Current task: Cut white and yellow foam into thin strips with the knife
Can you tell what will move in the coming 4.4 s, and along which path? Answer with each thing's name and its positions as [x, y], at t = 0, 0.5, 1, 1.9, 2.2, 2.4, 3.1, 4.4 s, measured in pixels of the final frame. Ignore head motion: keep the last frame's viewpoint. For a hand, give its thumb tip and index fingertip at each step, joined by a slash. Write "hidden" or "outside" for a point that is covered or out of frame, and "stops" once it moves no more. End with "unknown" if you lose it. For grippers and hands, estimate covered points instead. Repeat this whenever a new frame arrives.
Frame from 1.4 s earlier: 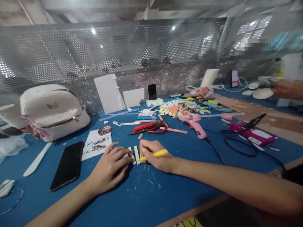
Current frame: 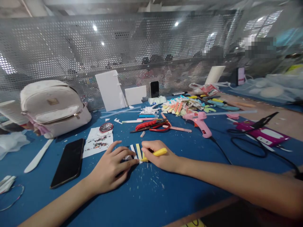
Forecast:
yellow highlighter marker: [155, 154] [156, 154] [155, 152] [156, 146] [154, 147] [154, 147] [154, 145] [147, 141]
right hand: [142, 149]/[152, 154] [142, 149]/[152, 154] [142, 146]/[152, 152] [143, 139]/[152, 147] [142, 140]/[149, 147] [142, 140]/[151, 147] [141, 139]/[150, 147] [136, 136]/[145, 143]

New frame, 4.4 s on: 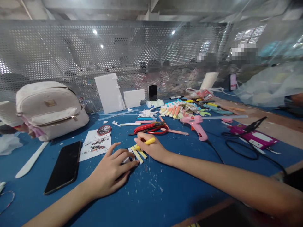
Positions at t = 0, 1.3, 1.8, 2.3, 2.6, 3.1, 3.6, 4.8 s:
yellow highlighter marker: [145, 144] [147, 143] [145, 143] [146, 142] [150, 147] [150, 149] [150, 151] [151, 154]
right hand: [135, 139]/[143, 146] [135, 137]/[144, 146] [135, 136]/[144, 145] [136, 136]/[144, 145] [137, 141]/[148, 150] [136, 143]/[148, 151] [136, 144]/[148, 152] [136, 147]/[148, 153]

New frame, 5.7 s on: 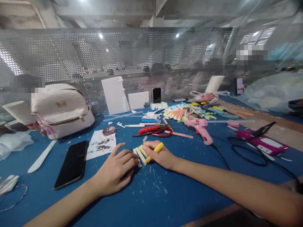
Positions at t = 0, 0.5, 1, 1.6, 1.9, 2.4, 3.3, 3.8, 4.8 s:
yellow highlighter marker: [154, 153] [154, 154] [154, 154] [155, 154] [154, 154] [155, 154] [153, 152] [157, 152] [156, 144]
left hand: [132, 169]/[141, 166] [131, 169]/[141, 166] [132, 170]/[141, 166] [132, 169]/[141, 166] [131, 170]/[141, 166] [131, 170]/[141, 167] [132, 169]/[141, 166] [129, 166]/[140, 164] [129, 163]/[137, 164]
right hand: [141, 147]/[152, 154] [141, 147]/[153, 154] [142, 147]/[152, 154] [141, 148]/[152, 155] [141, 148]/[152, 155] [141, 146]/[152, 155] [141, 146]/[152, 153] [144, 145]/[153, 155] [145, 141]/[143, 146]

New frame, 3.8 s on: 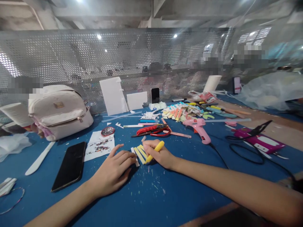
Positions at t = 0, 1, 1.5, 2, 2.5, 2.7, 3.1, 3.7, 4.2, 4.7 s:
yellow highlighter marker: [155, 152] [154, 144] [151, 146] [151, 148] [153, 149] [154, 149] [152, 147] [154, 151] stops
right hand: [142, 145]/[151, 155] [143, 141]/[142, 146] [142, 141]/[146, 147] [141, 141]/[146, 150] [145, 137]/[150, 153] [146, 137]/[151, 154] [145, 137]/[148, 149] [146, 137]/[151, 155] [142, 144]/[148, 156] [144, 142]/[149, 157]

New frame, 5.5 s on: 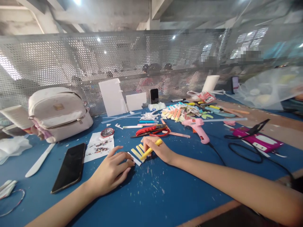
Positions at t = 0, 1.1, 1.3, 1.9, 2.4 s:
yellow highlighter marker: [151, 149] [149, 142] [148, 144] [154, 145] [151, 140]
right hand: [144, 138]/[147, 152] [142, 136]/[145, 144] [140, 138]/[145, 146] [148, 131]/[150, 149] [143, 134]/[146, 143]

